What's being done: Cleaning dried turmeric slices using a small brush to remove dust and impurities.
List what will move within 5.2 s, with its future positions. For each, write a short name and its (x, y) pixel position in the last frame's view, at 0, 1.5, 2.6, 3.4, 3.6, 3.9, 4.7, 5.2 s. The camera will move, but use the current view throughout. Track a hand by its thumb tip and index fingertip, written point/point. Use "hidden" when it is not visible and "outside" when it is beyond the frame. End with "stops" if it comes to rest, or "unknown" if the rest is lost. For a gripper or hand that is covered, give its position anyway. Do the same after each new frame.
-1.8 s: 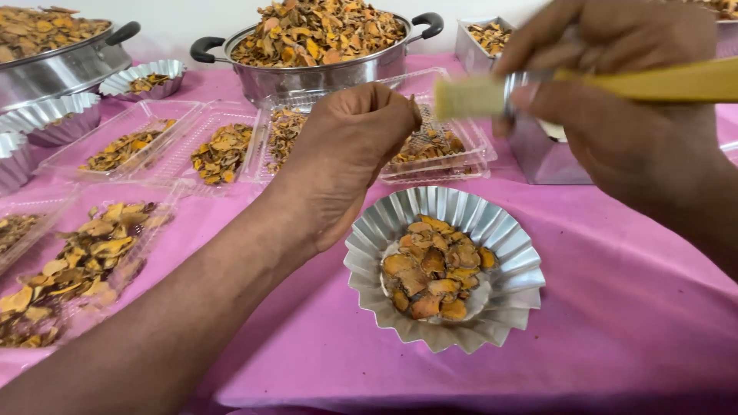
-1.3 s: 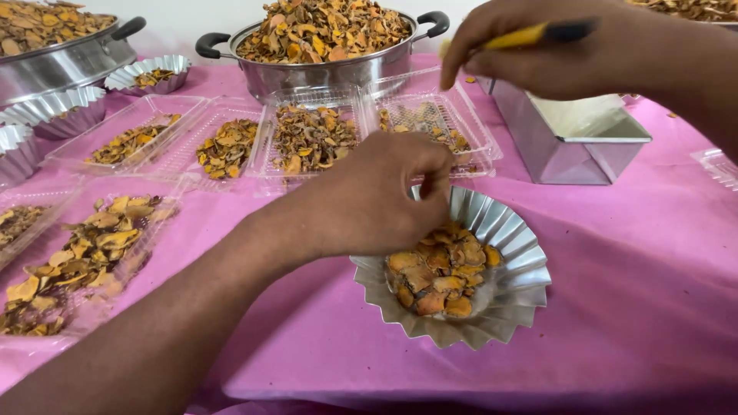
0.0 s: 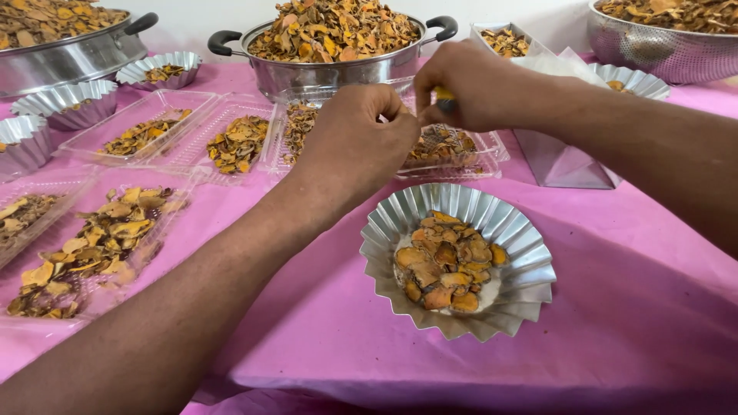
small brush with yellow and black handle: (444, 97) (472, 52) (522, 63) (592, 94) (608, 83) (523, 151) (616, 95) (581, 85)
small dried turmeric slice: hidden (415, 102) (434, 98) (433, 106) (433, 108) (444, 119) (434, 105) hidden
left hand: (414, 118)/(401, 147) (413, 107)/(423, 115) (434, 101)/(421, 119) (433, 110)/(417, 118) (428, 115)/(417, 121) (444, 134)/(400, 139) (430, 105)/(400, 128) (453, 193)/(446, 210)
right hand: (426, 121)/(427, 115) (434, 107)/(438, 109) (436, 97)/(441, 107) (485, 100)/(483, 95) (504, 99)/(497, 93) (458, 139)/(455, 127) (512, 84)/(498, 89) (492, 87)/(473, 98)

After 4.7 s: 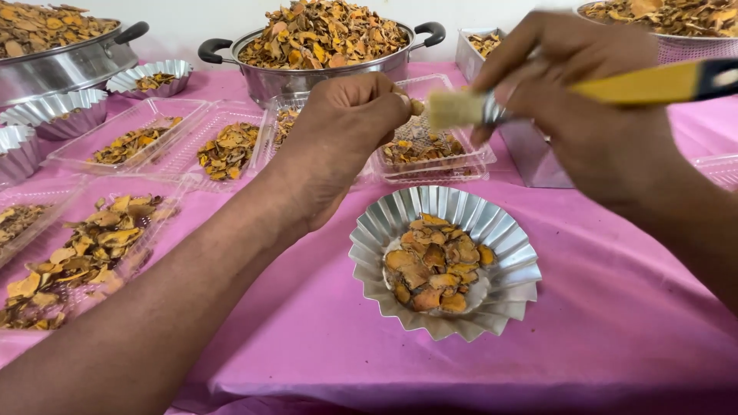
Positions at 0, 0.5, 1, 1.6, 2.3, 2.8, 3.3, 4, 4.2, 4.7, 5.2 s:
small brush with yellow and black handle: (588, 92) (556, 84) (448, 127) (498, 58) (529, 79) (632, 27) (583, 91) (486, 117) (509, 83) (503, 101) (520, 90)
thin curved dried turmeric slice: hidden hidden hidden (417, 96) (435, 123) (409, 103) (411, 100) (407, 96) (412, 102) (423, 118) (430, 125)
left hand: (413, 107)/(383, 130) (437, 191)/(431, 209) (402, 149)/(401, 167) (414, 106)/(422, 127) (434, 131)/(426, 145) (409, 116)/(380, 121) (410, 110)/(389, 118) (416, 113)/(402, 120) (401, 100)/(400, 115) (428, 121)/(401, 136) (428, 117)/(407, 141)
right hand: (490, 84)/(477, 89) (473, 88)/(454, 99) (449, 142)/(427, 143) (421, 113)/(421, 100) (436, 130)/(441, 121) (511, 18)/(491, 79) (487, 92)/(481, 91) (422, 112)/(430, 106) (436, 96)/(448, 98) (422, 107)/(431, 110) (431, 106)/(440, 117)

